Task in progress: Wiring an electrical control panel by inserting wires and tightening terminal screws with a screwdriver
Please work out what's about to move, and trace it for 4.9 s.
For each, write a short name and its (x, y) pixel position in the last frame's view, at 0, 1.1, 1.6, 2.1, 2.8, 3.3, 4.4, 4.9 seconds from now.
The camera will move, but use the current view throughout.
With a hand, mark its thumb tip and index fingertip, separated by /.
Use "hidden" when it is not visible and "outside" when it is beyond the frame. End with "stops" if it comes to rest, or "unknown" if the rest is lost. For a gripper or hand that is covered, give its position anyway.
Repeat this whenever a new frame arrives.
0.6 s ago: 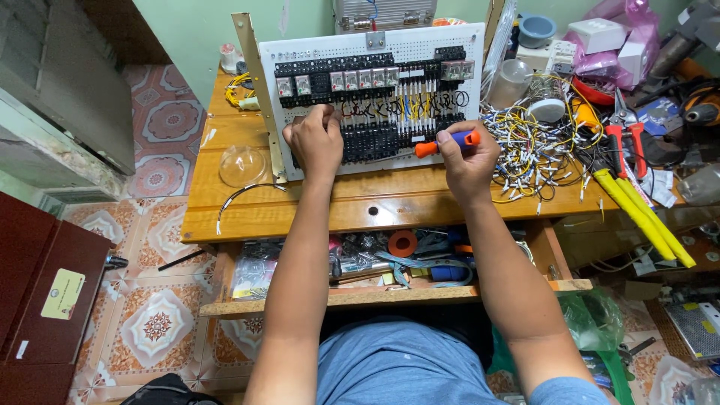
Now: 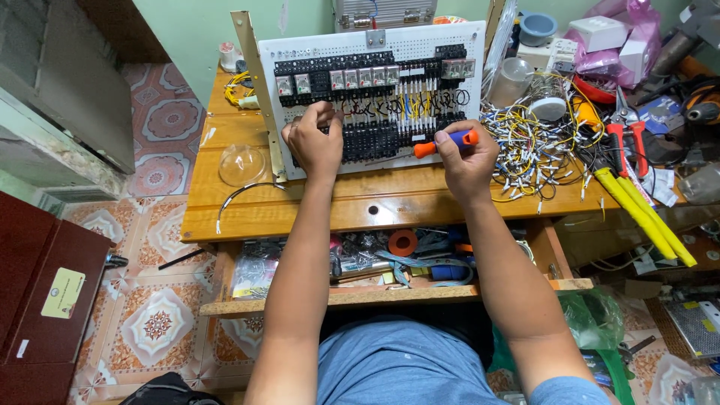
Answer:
orange and blue screwdriver: (446, 143) (443, 144) (442, 146) (448, 140) (578, 103) (547, 177) (567, 138) (600, 104)
right hand: (440, 132)/(443, 135) (436, 134)/(441, 136) (435, 134)/(438, 135) (446, 128)/(448, 132) (557, 113)/(561, 107) (531, 198)/(536, 188) (556, 147)/(563, 136) (574, 109)/(579, 107)

